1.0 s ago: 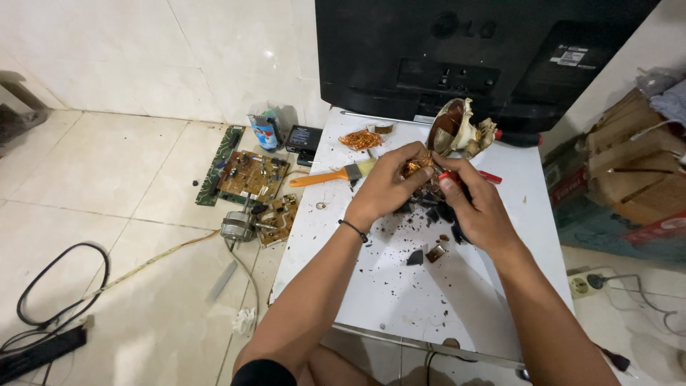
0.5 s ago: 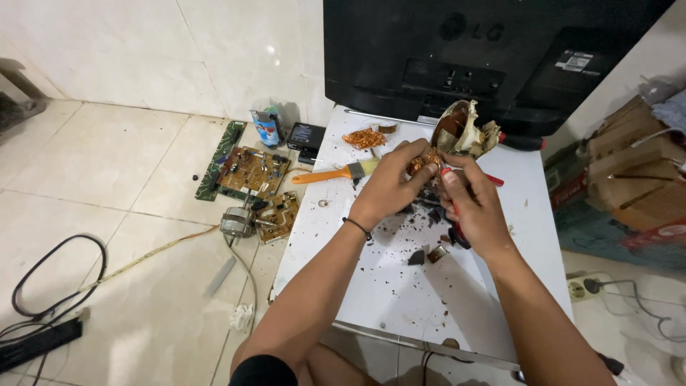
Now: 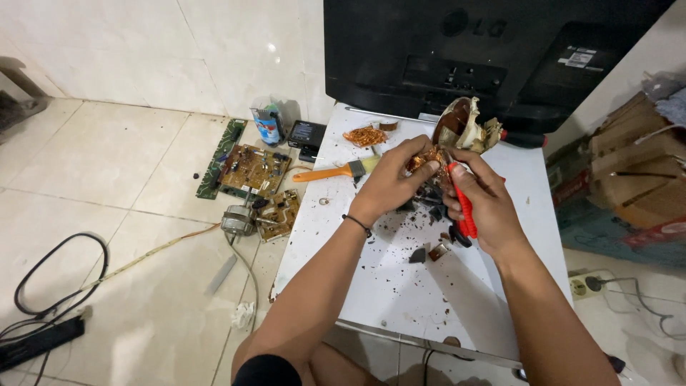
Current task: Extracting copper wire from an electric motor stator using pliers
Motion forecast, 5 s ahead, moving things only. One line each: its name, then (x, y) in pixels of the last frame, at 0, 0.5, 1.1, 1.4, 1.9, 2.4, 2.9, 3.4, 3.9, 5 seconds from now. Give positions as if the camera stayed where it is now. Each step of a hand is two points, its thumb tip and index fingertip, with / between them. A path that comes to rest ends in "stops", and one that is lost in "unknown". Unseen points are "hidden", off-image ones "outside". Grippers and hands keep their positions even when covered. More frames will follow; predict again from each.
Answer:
copper wire coil: (427, 160) (425, 160) (426, 173) (429, 174) (429, 174) (417, 168) (425, 173) (428, 175) (416, 164) (418, 160)
red-handled cutter: (462, 197) (470, 193) (473, 184) (472, 182) (465, 181) (468, 180) (478, 179) (479, 177) (462, 182) (458, 178)
left hand: (433, 164)/(434, 160) (426, 162)/(425, 163) (436, 185)/(442, 170) (439, 187)/(441, 180) (441, 188)/(442, 166) (426, 176)/(431, 164) (439, 185)/(438, 166) (440, 187)/(435, 174) (430, 170)/(428, 160) (429, 166)/(431, 157)
right hand: (458, 164)/(444, 152) (466, 161)/(448, 148) (444, 174)/(449, 173) (449, 173)/(455, 175) (451, 175)/(456, 168) (453, 175)/(455, 172) (447, 176)/(449, 168) (451, 176)/(450, 175) (444, 183)/(442, 160) (443, 171)/(438, 153)

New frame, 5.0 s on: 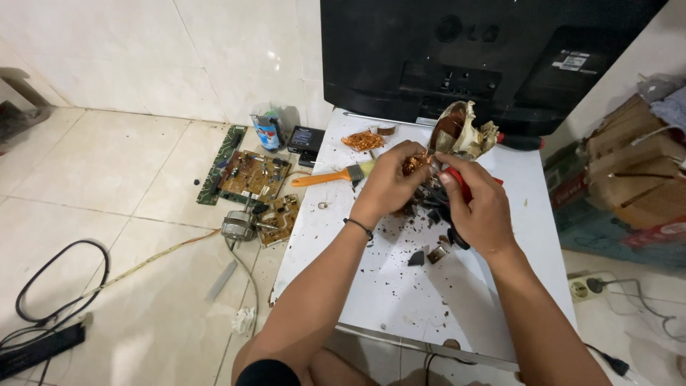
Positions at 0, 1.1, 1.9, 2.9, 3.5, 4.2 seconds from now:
copper wire coil: (417, 163) (413, 169) (408, 174) (414, 170) (417, 173) (416, 177)
red-handled cutter: (457, 180) (463, 205) (464, 209) (464, 210) (476, 187) (468, 218)
left hand: (428, 169)/(430, 160) (440, 172)/(439, 156) (430, 173)/(431, 168) (428, 165)/(435, 164) (444, 182)/(441, 158) (441, 188)/(441, 181)
right hand: (442, 174)/(436, 156) (460, 176)/(452, 175) (457, 191)/(443, 182) (458, 187)/(442, 178) (451, 185)/(452, 178) (452, 193)/(458, 215)

